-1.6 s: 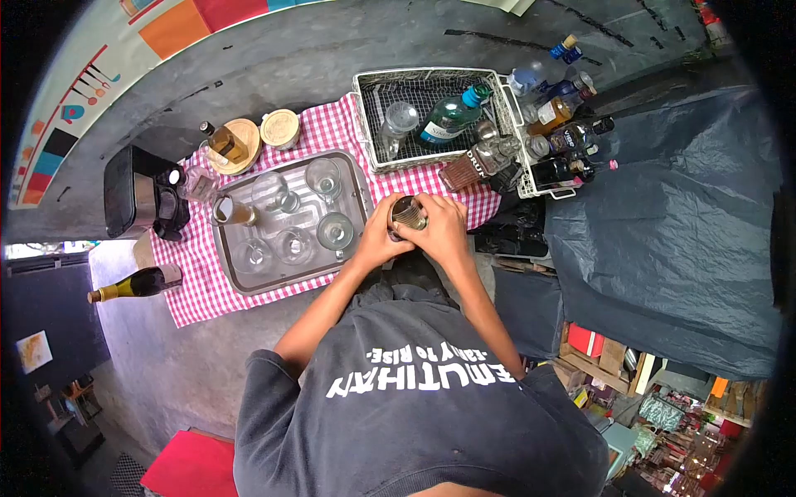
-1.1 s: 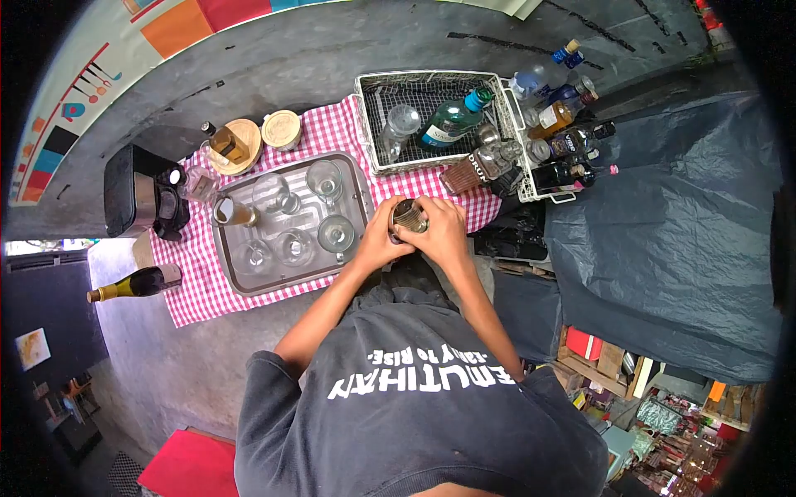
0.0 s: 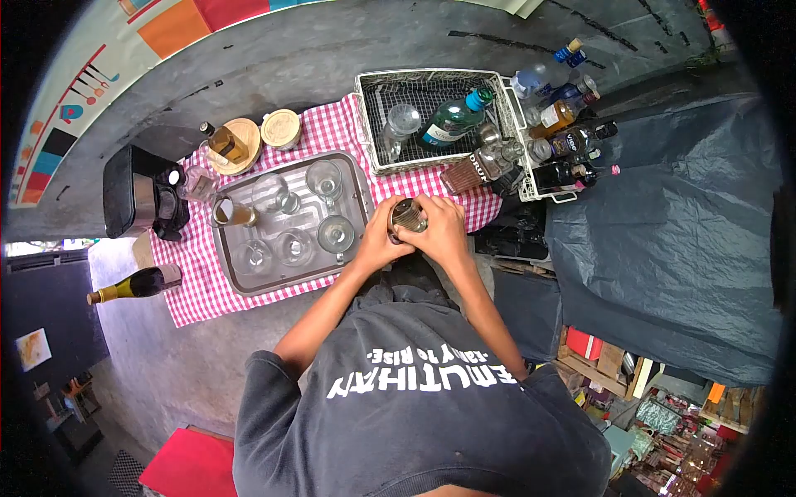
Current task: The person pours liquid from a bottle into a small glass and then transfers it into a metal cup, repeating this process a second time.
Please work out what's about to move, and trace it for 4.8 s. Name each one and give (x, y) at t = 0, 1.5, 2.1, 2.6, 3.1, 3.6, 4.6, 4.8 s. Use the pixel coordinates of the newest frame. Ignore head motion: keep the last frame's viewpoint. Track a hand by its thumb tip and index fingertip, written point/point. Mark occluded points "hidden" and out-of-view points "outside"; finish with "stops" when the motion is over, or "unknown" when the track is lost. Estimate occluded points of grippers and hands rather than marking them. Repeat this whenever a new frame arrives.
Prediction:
small clear shot glass: (412, 216) (410, 217) (409, 215) (423, 219) (432, 229) (456, 242) (476, 230) (478, 227)
metal cup: (403, 219) (402, 221) (401, 219) (408, 221) (410, 219) (415, 218) (415, 189) (416, 188)
left hand: (414, 244)/(401, 199) (413, 247)/(399, 200) (412, 245)/(399, 197) (418, 246)/(406, 200) (420, 241)/(403, 199) (422, 235)/(402, 200) (419, 208)/(399, 173) (420, 208)/(400, 171)
right hand: (401, 227)/(417, 208) (400, 230)/(416, 207) (399, 230)/(413, 199) (416, 235)/(436, 212) (422, 247)/(441, 224) (445, 250)/(461, 237) (468, 243)/(477, 222) (470, 239)/(476, 214)

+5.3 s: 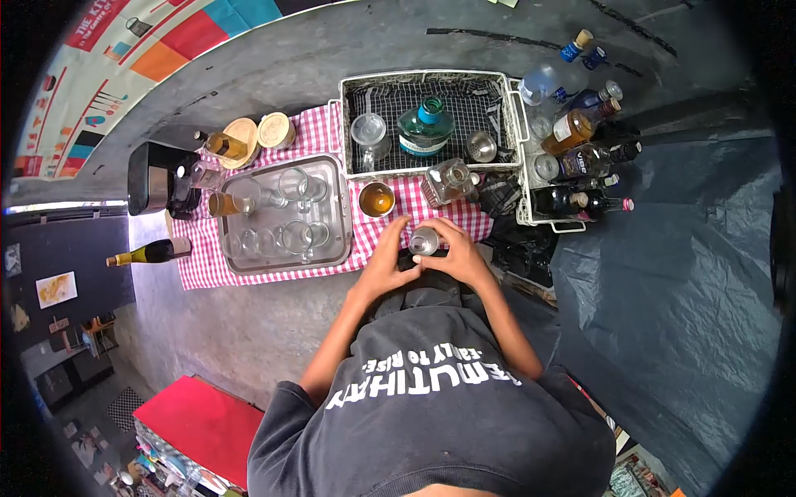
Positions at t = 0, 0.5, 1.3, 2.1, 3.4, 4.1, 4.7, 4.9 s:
small clear shot glass: (425, 241) (404, 225) (391, 206) (396, 211) (394, 206) (393, 215) (378, 224) (380, 228)
square DRUM liquor bottle: (448, 183) (448, 183) (444, 178) (445, 182) (462, 199) (453, 250) (425, 283) (415, 292)
left hand: (419, 266)/(410, 219) (416, 237)/(411, 210) (413, 207)/(399, 192) (417, 213)/(404, 201) (417, 210)/(400, 195) (411, 225)/(402, 205) (394, 237)/(385, 217) (393, 242)/(388, 222)
right hand: (416, 259)/(421, 224) (434, 251)/(437, 218) (430, 182)/(453, 154) (419, 199)/(467, 167) (445, 207)/(472, 183) (430, 261)/(460, 230) (402, 305)/(419, 266) (394, 314)/(410, 276)

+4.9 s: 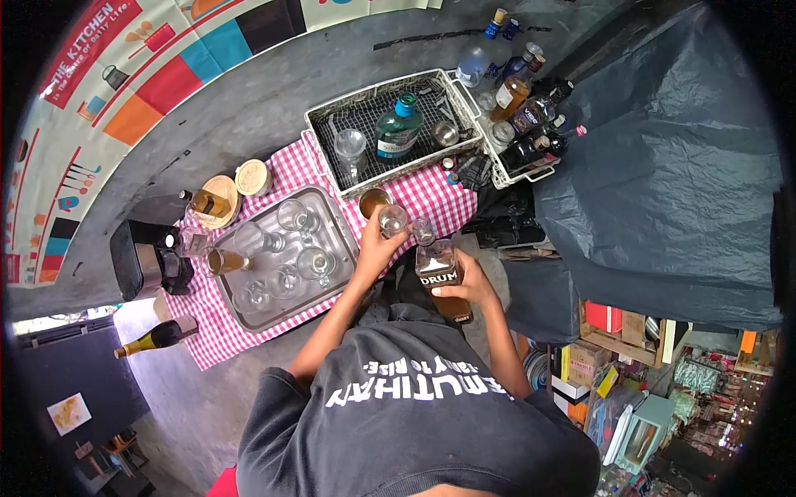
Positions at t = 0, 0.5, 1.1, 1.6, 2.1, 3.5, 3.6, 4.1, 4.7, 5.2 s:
small clear shot glass: (393, 221) (406, 235) (417, 244) (420, 249) (422, 250) (427, 245) (427, 246) (428, 243) stops
square DRUM liquor bottle: (439, 273) (446, 290) (450, 303) (453, 308) (454, 310) (460, 309) (460, 308) (460, 306) stops
left hand: (409, 229)/(398, 213) (418, 247)/(410, 223) (421, 256)/(423, 232) (426, 259)/(425, 238) (432, 260)/(426, 239) (434, 255)/(430, 233) stops
right hand: (436, 291)/(434, 254) (438, 301)/(443, 269) (441, 316)/(446, 285) (443, 319)/(446, 287) (445, 320)/(448, 290) (452, 316)/(452, 285) (453, 314)/(452, 285) (452, 311)/(451, 285) (455, 308)/(452, 284) (455, 305)/(453, 281)

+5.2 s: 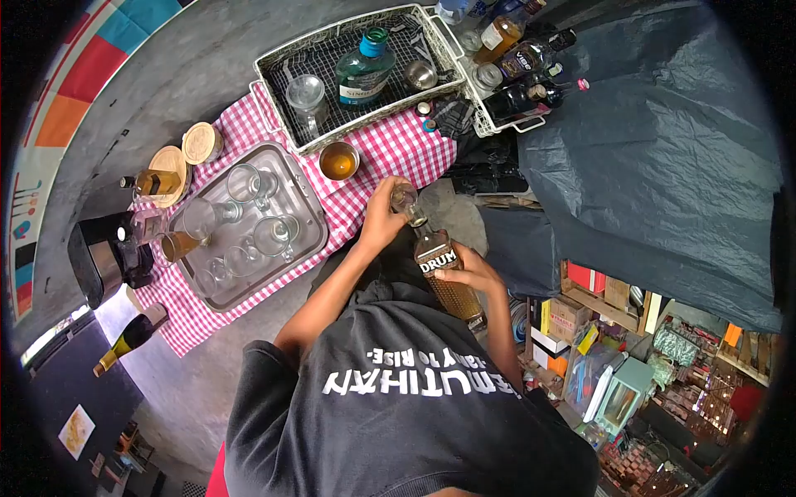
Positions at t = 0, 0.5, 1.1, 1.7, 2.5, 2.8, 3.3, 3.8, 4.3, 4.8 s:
small clear shot glass: (403, 199) (400, 197) (400, 195) (383, 185) (351, 183) (349, 182) (350, 182) (340, 183) (345, 185) (360, 191)
square DRUM liquor bottle: (443, 270) (441, 267) (442, 266) (449, 237) (433, 136) (428, 125) (420, 110) (411, 108) (415, 112) (415, 113)
left hand: (410, 210)/(406, 188) (407, 209)/(404, 186) (407, 207)/(403, 184) (399, 199)/(388, 175) (372, 186)/(352, 170) (370, 184)/(351, 169) (372, 183)/(351, 169) (362, 185)/(339, 170) (367, 189)/(346, 173) (382, 199)/(363, 178)
right hand: (435, 276)/(432, 245) (433, 274)/(431, 242) (433, 273)/(431, 241) (442, 247)/(442, 212) (422, 137)/(442, 116) (416, 120)/(443, 102) (409, 106)/(438, 89) (394, 116)/(427, 90) (399, 125)/(428, 97) (402, 203)/(410, 180)

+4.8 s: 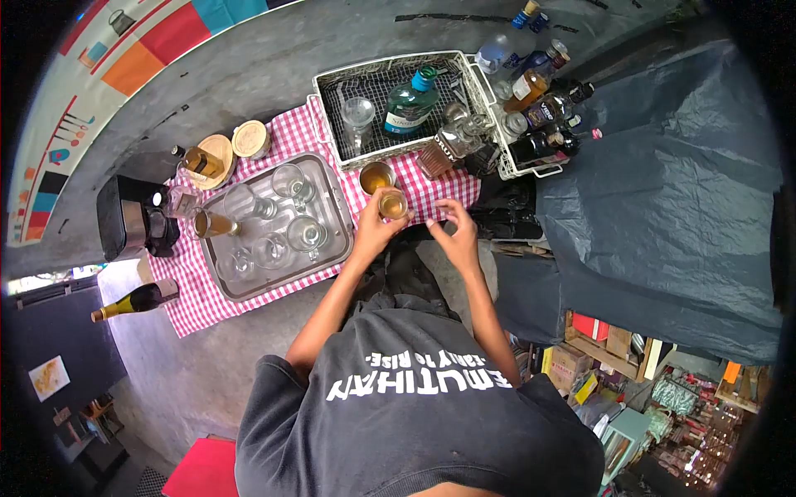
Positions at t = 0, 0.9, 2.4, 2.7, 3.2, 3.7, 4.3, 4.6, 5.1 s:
small clear shot glass: (393, 205) (410, 218) (428, 219) (433, 217) (438, 210) (427, 212) (418, 214) stops
metal cup: (377, 179) (377, 179) (375, 180) (380, 184) (406, 200) (412, 212) (408, 215) stops
left hand: (412, 216)/(398, 194) (424, 233)/(412, 190) (389, 196)/(366, 165) (392, 201)/(365, 170) (418, 224)/(395, 181) (423, 233)/(406, 190) (419, 233)/(404, 192) stops
right hand: (428, 222)/(438, 204) (406, 229)/(416, 202) (412, 225)/(428, 204) (416, 226)/(433, 204) (423, 221)/(440, 192) (416, 222)/(436, 195) (407, 225)/(423, 196) (407, 227)/(422, 199) (403, 228)/(419, 202)

